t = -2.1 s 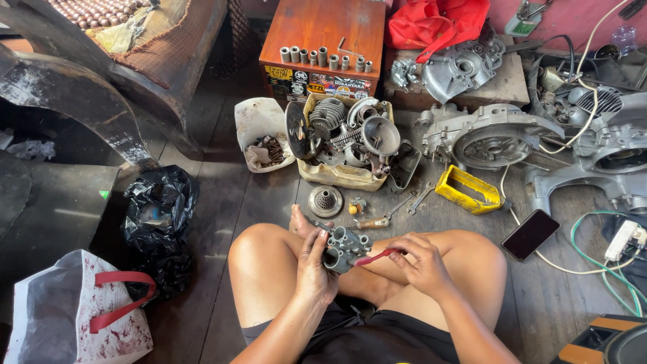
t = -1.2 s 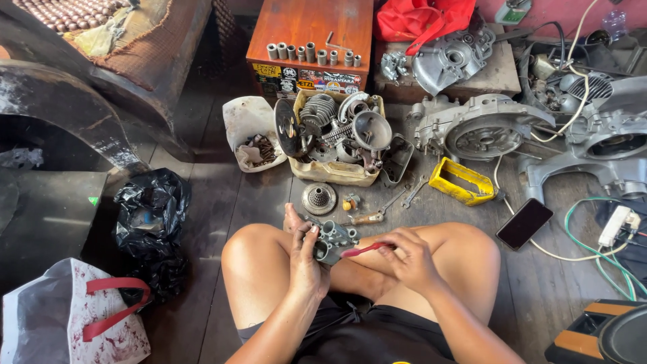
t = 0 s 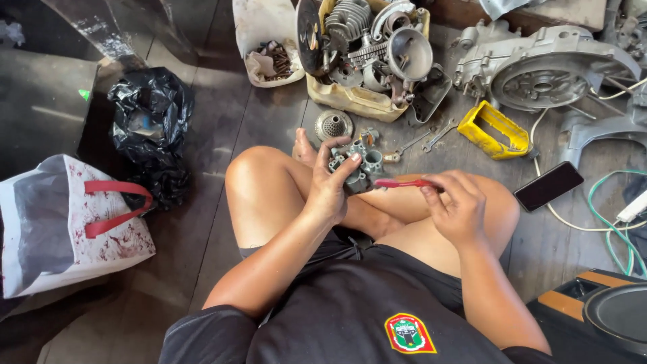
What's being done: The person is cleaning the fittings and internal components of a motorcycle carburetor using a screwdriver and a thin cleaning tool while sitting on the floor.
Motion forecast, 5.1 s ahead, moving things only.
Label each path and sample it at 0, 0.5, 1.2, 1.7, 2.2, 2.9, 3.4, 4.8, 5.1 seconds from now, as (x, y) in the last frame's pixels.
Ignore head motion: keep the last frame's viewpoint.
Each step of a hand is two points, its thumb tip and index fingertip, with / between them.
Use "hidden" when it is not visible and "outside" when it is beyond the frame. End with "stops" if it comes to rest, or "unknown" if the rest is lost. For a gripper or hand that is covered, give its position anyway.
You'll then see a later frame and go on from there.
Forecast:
grey metal carburetor: (356, 167) (365, 173) (380, 198) (354, 194) (369, 171) (363, 185) (360, 196) stops
red toothbrush: (406, 184) (389, 197) (418, 182) (420, 200) (407, 188) (404, 173) (396, 187) (390, 199) (399, 188)
left hand: (356, 154)/(346, 139) (357, 158)/(335, 142) (391, 212)/(365, 156) (338, 186)/(353, 163) (362, 152)/(357, 147) (368, 163)/(357, 159) (371, 171)/(365, 174) (355, 166)/(350, 168) (352, 168)/(359, 170)
right hand: (421, 185)/(420, 180) (394, 205)/(392, 207) (401, 208)/(400, 193) (419, 210)/(417, 199) (422, 193)/(419, 191) (415, 185)/(411, 182) (405, 196)/(405, 193) (405, 200)/(405, 196) (413, 196)/(413, 192)

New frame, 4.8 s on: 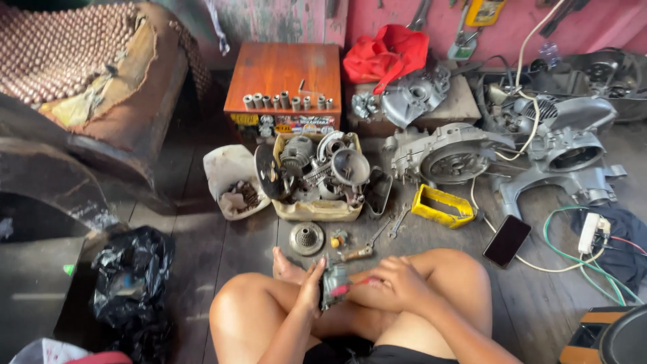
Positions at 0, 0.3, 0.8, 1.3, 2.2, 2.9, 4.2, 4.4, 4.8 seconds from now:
grey metal carburetor: (334, 283) (332, 285) (343, 294) (344, 281) (342, 283) (338, 281) (337, 276) stops
red toothbrush: (359, 283) (361, 270) (367, 274) (358, 270) (362, 264) (355, 273) (352, 271) (352, 271) (358, 265)
left hand: (319, 262)/(320, 265) (319, 265)/(327, 264) (326, 272)/(338, 276) (336, 264)/(342, 268) (339, 270)/(340, 265) (327, 268)/(331, 263) (320, 260)/(328, 256) (317, 258)/(330, 257) (314, 255)/(327, 255)
right hand: (371, 279)/(371, 276) (376, 274)/(374, 270) (359, 290)/(355, 274) (358, 283)/(357, 278) (372, 274)/(369, 273) (366, 279)/(364, 278) (362, 278)/(362, 277) (364, 277)/(363, 273) (372, 265)/(372, 266)

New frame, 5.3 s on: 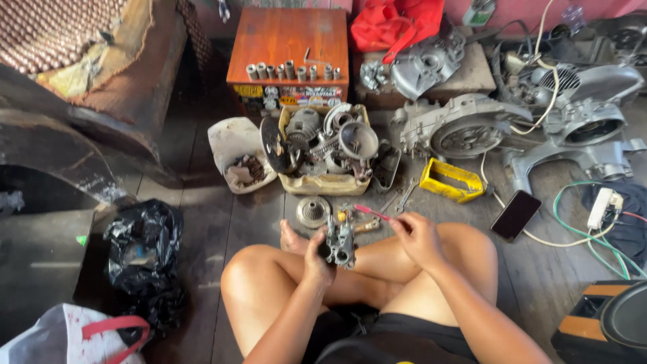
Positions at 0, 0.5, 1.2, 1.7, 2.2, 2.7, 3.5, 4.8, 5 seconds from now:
grey metal carburetor: (339, 244) (347, 239) (342, 245) (348, 256) (348, 261) (338, 263) (339, 269) (329, 262) (330, 258)
red toothbrush: (381, 216) (391, 232) (398, 239) (383, 251) (377, 261) (374, 262) (358, 268) (363, 251) (367, 245)
left hand: (320, 233)/(327, 225) (330, 233)/(343, 205) (366, 270)/(343, 211) (369, 273)/(355, 224) (359, 283)/(357, 240) (355, 282)/(346, 240) (354, 288)/(345, 248) (353, 276)/(336, 235) (354, 269)/(336, 230)
right hand: (390, 224)/(393, 230) (400, 231)/(402, 233) (407, 236)/(410, 239) (393, 249)/(395, 253) (393, 265)/(395, 263) (390, 267)/(393, 264) (373, 270)/(376, 267) (373, 251)/(377, 253) (382, 247)/(388, 250)

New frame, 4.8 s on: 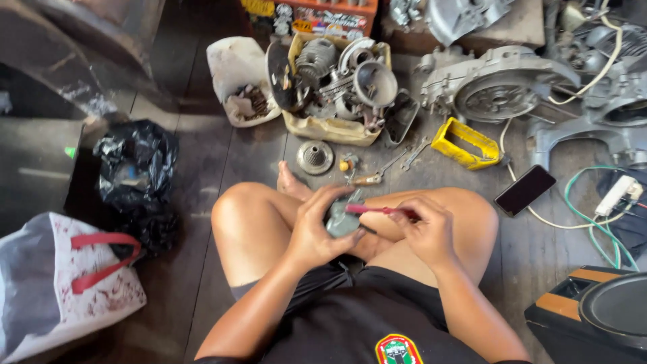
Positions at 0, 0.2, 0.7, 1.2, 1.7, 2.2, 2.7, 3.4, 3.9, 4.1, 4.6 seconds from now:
grey metal carburetor: (344, 217) (345, 214) (346, 216) (335, 221) (328, 220) (351, 216) (354, 203) (366, 167) (362, 172) stops
red toothbrush: (378, 210) (384, 206) (380, 212) (380, 206) (376, 215) (378, 208) (380, 192) (386, 190) (393, 178) (380, 190) (403, 175)
left hand: (367, 236)/(355, 190) (370, 229)/(356, 186) (368, 231)/(356, 191) (316, 219)/(344, 192) (299, 208)/(303, 170) (329, 220)/(353, 179) (309, 197)/(338, 181) (348, 156)/(376, 162) (344, 161)/(379, 158) (345, 164)/(378, 162) (360, 164)/(359, 170)
right hand: (390, 213)/(393, 215) (400, 211)/(406, 214) (398, 212)/(408, 217) (397, 215)/(396, 210) (381, 222)/(382, 224) (378, 239)/(360, 206) (367, 210)/(369, 192) (398, 202)/(396, 195) (400, 199)/(402, 191) (396, 199)/(393, 192) (417, 188)/(413, 182)

